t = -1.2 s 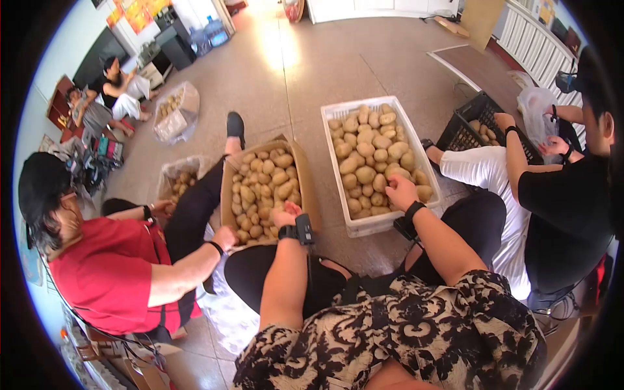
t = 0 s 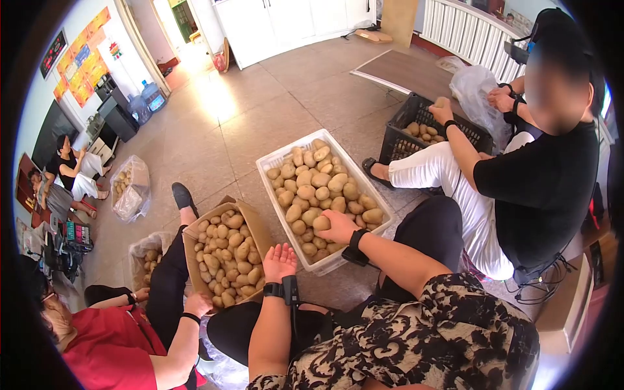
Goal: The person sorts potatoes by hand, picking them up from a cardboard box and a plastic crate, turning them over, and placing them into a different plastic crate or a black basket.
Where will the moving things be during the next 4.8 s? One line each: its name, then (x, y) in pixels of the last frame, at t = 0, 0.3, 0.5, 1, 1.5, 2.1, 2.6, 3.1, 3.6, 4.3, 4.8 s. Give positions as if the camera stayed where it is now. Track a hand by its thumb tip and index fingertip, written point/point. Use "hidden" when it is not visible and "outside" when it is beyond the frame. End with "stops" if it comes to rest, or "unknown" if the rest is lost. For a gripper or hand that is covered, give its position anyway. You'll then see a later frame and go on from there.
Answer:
oval tan potato: (322, 223) (300, 228) (285, 248) (265, 258) (251, 264) hidden hidden hidden hidden hidden hidden
oval tan potato: hidden hidden hidden hidden hidden (342, 223) (341, 222) (296, 237) (263, 256) (245, 265) hidden
left hand: (272, 247)/(280, 246) (271, 243)/(284, 240) (269, 241)/(282, 239) (254, 249)/(259, 250) (237, 266)/(249, 263) (243, 266)/(249, 260) (264, 252)/(271, 250) (272, 247)/(281, 246) (252, 249)/(259, 248) (232, 266)/(244, 264) (241, 260)/(248, 257)
right hand: (320, 235)/(323, 216) (299, 240)/(301, 221) (297, 242)/(296, 226) (331, 233)/(331, 215) (344, 230)/(342, 211) (344, 231)/(340, 214) (343, 228)/(339, 216) (301, 242)/(295, 228) (304, 244)/(300, 231) (334, 245)/(334, 231) (334, 239)/(335, 227)

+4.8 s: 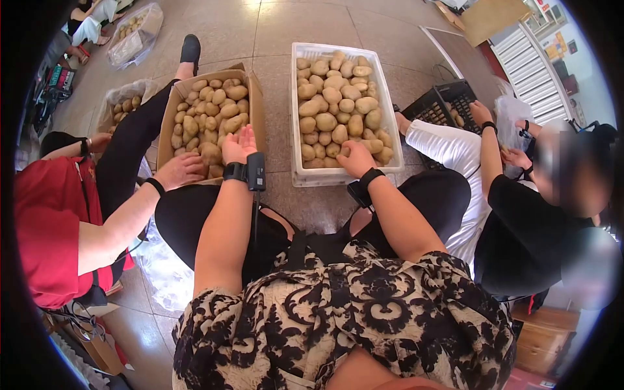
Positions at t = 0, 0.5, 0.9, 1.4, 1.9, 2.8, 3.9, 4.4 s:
oval tan potato: hidden (358, 146) (356, 146) (303, 149) (271, 105) hidden hidden hidden
left hand: (230, 133)/(237, 132) (257, 128)/(266, 129) (265, 132)/(273, 134) (293, 124)/(302, 130) (265, 73)/(279, 83) (194, 136)/(192, 130) (190, 146)/(194, 141) (289, 123)/(296, 124)
right hand: (341, 155)/(347, 145) (359, 150)/(362, 142) (352, 145)/(361, 145) (356, 134)/(355, 124) (380, 145)/(376, 142) (366, 145)/(365, 143) (369, 131)/(371, 128) (363, 151)/(367, 139)

